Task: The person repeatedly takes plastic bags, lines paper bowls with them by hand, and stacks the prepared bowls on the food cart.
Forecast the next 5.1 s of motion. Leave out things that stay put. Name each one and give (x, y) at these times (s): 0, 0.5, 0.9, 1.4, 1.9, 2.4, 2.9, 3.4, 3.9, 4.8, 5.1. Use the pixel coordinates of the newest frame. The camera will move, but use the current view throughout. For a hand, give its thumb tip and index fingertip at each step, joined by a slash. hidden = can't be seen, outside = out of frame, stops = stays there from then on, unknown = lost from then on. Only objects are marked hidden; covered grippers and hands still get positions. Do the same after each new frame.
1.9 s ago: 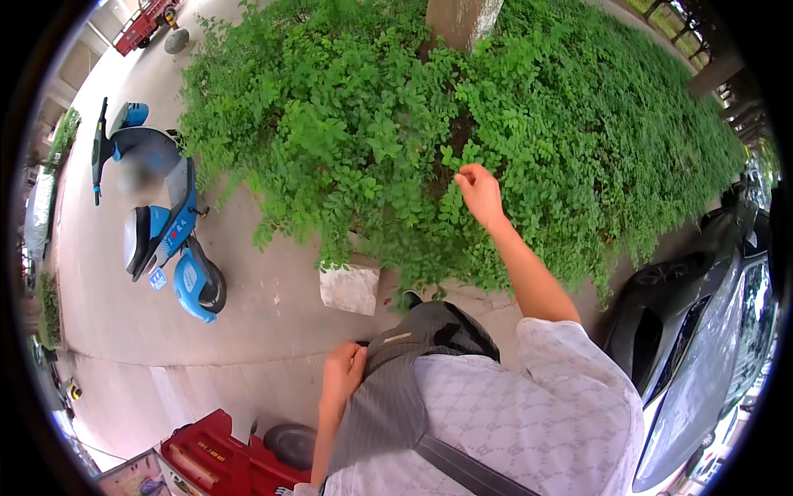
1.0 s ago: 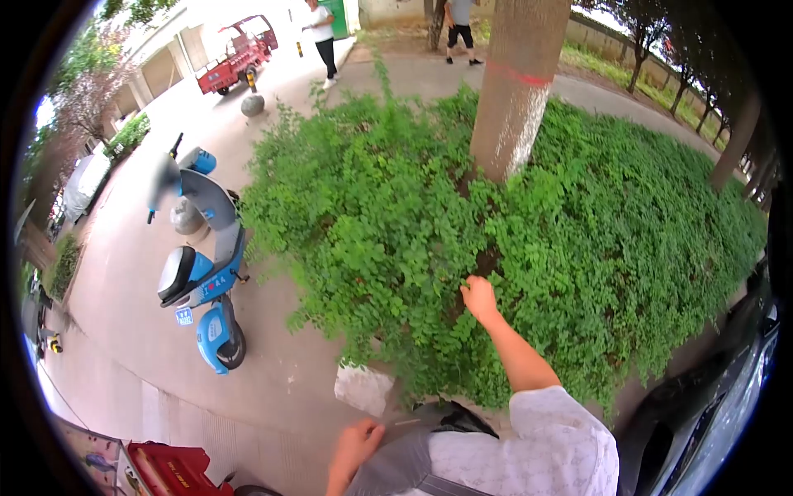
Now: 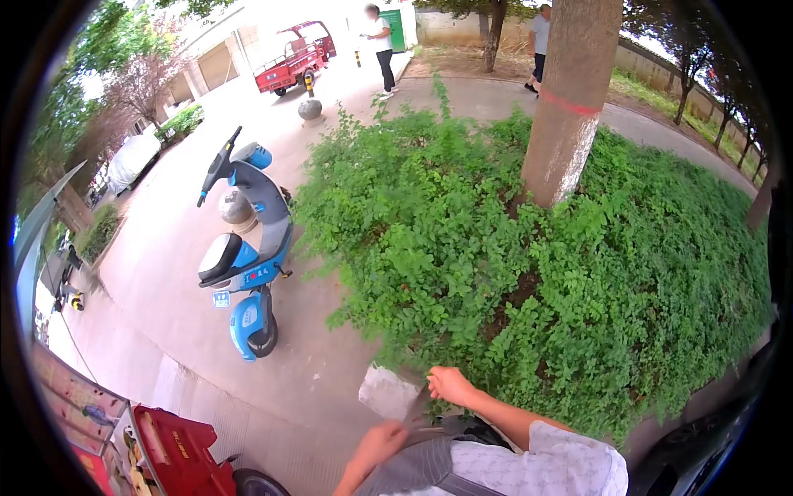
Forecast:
left hand: (406, 433)/(402, 431) (408, 440)/(406, 440) (392, 457)/(390, 456) outside outside outside unknown
right hand: (429, 378)/(431, 383) (415, 406)/(405, 405) (388, 421)/(395, 423) (366, 472)/(381, 472) (400, 378)/(391, 363) (267, 487)/(275, 481) outside unknown

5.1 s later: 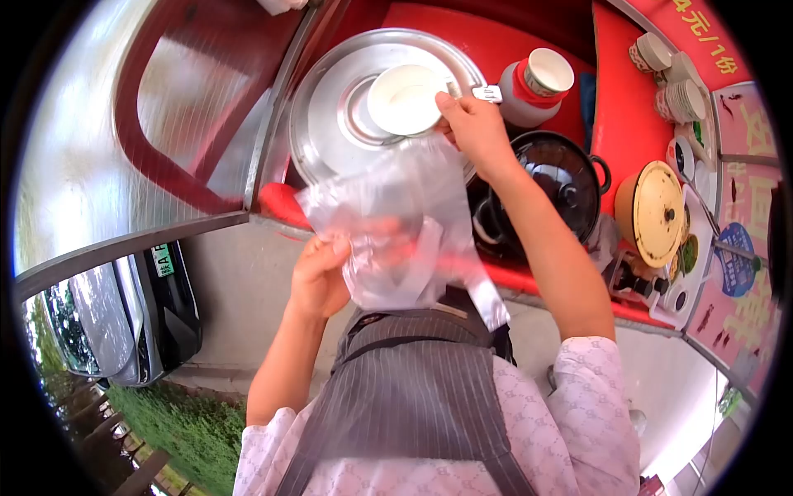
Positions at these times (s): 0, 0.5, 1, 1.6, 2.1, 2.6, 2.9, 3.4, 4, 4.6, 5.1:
green and white paper bowl: (408, 99) (366, 106) (366, 106) (366, 106) (366, 106) (366, 106) (383, 105) (394, 118) (339, 165) (345, 243) (399, 246)
clear plastic bag: (396, 223) (319, 194) (322, 191) (327, 223) (305, 205) (366, 92) (385, 102) (380, 122) (336, 168) (341, 245) (392, 247)
left hand: (344, 241)/(378, 222) (279, 245)/(287, 226) (276, 191)/(286, 191) (315, 241)/(319, 205) (275, 206)/(301, 174) (330, 98)/(346, 64) (356, 112)/(368, 72) (327, 143)/(333, 117) (306, 200)/(319, 155) (275, 224)/(339, 203) (356, 266)/(374, 222)
right hand: (439, 96)/(437, 120) (366, 232)/(365, 219) (345, 232)/(355, 234) (300, 248)/(329, 258) (339, 253)/(298, 212) (394, 81)/(398, 57) (400, 110)/(417, 63) (395, 135)/(404, 117) (350, 187)/(380, 156) (384, 235)/(390, 214) (359, 263)/(359, 247)

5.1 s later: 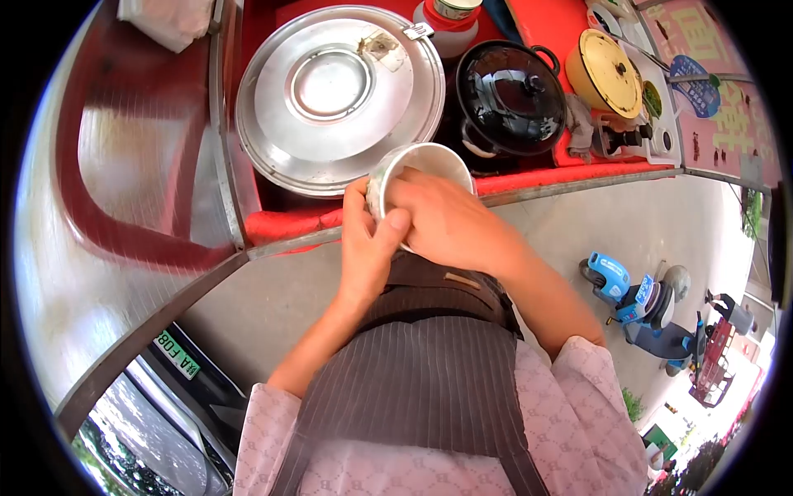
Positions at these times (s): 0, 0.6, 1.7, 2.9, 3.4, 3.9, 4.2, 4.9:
green and white paper bowl: (421, 184) (521, 48) outside outside stops
green and white paper bowl: (456, 5) (456, 5) (456, 5) outside outside (372, 52) (320, 79) (320, 79)
clear plastic bag: (419, 184) (530, 35) outside hidden hidden hidden hidden hidden
clear plastic bag: hidden hidden hidden outside (457, 83) (439, 109) (363, 152) (353, 161)
left hand: (400, 212)/(385, 175) (572, 65)/(471, 23) (327, 4)/(331, 1) (197, 12)/(190, 14) (477, 115)/(476, 135) (381, 120)/(406, 122) (294, 164)/(329, 150) (313, 173)/(321, 171)
right hand: (394, 218)/(385, 204) (556, 49)/(556, 20) outside outside/(481, 2) outside (401, 37)/(416, 62) (410, 132)/(413, 147) (388, 147)/(404, 160)

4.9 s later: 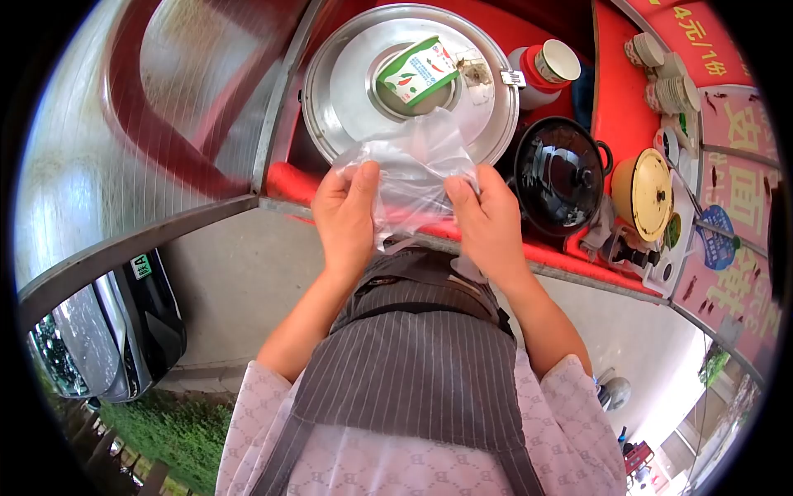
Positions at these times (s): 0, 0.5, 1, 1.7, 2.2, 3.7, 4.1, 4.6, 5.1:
green and white paper bowl: (419, 73) (419, 73) (419, 73) (433, 78) (437, 100) (494, 149) (470, 147) (538, 209) (549, 179)
clear plastic bag: (411, 174) (409, 193) (359, 48) (431, 74) (432, 103) (455, 137) (468, 154) (497, 203) (503, 172)
left hand: (369, 166)/(376, 166) (341, 204)/(363, 153) (306, 82)/(320, 35) (392, 86)/(410, 32) (385, 125)/(399, 86) (438, 171)/(416, 109) (366, 157)/(421, 110) (433, 156)/(476, 150) (497, 185)/(459, 159)
right hand: (450, 179)/(455, 196) (451, 194)/(464, 196) (404, 7)/(368, 4) (469, 102)/(452, 38) (461, 115)/(454, 63) (497, 177)/(503, 108) (550, 168)/(533, 144) (518, 169)/(511, 153) (487, 199)/(489, 178)

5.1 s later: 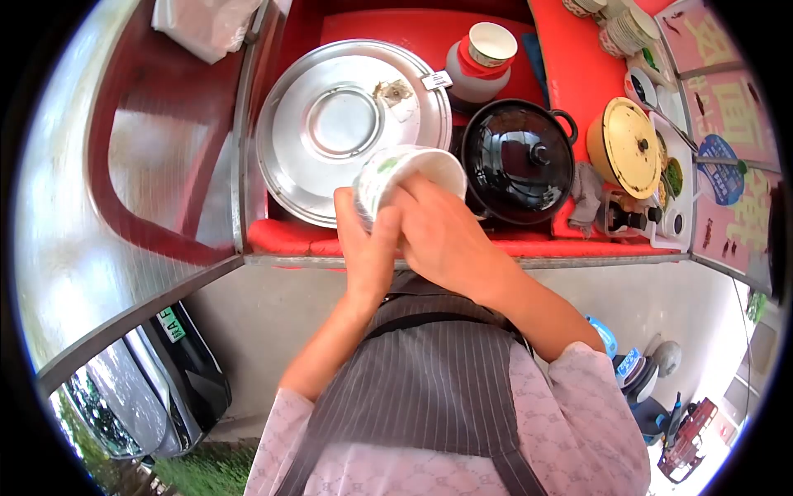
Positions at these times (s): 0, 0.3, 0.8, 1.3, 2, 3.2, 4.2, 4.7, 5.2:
green and white paper bowl: (410, 190) (422, 189) (477, 109) (657, 0) (637, 24) stops
green and white paper bowl: (492, 45) (492, 45) (492, 45) (492, 45) (492, 45) (371, 115) (338, 123) stops
clear plastic bag: (406, 187) (421, 188) (485, 98) outside (638, 24) hidden hidden hidden hidden
clear plastic bag: hidden hidden hidden hidden hidden (287, 66) (316, 207) (331, 234) (347, 222)
left hand: (388, 206)/(371, 187) (382, 199)/(386, 174) (476, 118)/(443, 98) (428, 97)/(409, 83) (286, 16)/(291, 7) (294, 106)/(281, 113) (284, 240)/(296, 233) (311, 242)/(306, 230) (299, 255)/(337, 230)
right hand: (397, 219)/(393, 199) (415, 225)/(396, 204) (522, 113)/(528, 76) (668, 19)/(673, 7) (653, 31)/(654, 25) (394, 97)/(419, 112) (368, 241)/(370, 244) (338, 254)/(349, 245) (396, 197)/(389, 187)

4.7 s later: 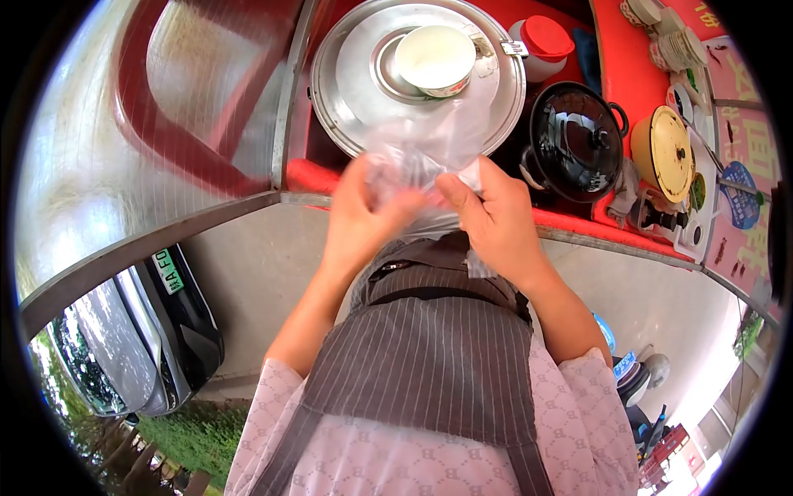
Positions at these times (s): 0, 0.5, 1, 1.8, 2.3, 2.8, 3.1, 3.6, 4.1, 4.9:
green and white paper bowl: (435, 60) (435, 60) (435, 60) (463, 64) (450, 103) (419, 138) (475, 210) (505, 184) (562, 144) (699, 47)
clear plastic bag: (421, 167) (447, 156) (422, 47) (451, 64) (448, 102) (433, 138) (493, 208) (508, 180) (571, 141) (698, 47)
left hand: (394, 173)/(384, 162) (379, 186)/(443, 158) (387, 55)/(398, 17) (405, 81)/(405, 57) (423, 130)/(407, 100) (342, 119)/(418, 98) (408, 155)/(463, 157) (502, 204)/(469, 166) (573, 165)/(515, 112) (593, 125)/(545, 88)
right hand: (436, 187)/(442, 182) (500, 141)/(494, 129) (450, 29)/(440, 18) (480, 71)/(476, 64) (470, 99)/(470, 80) (488, 147)/(487, 117) (492, 158)/(488, 134) (486, 205)/(479, 186) (591, 164)/(610, 129) (712, 61)/(716, 48)

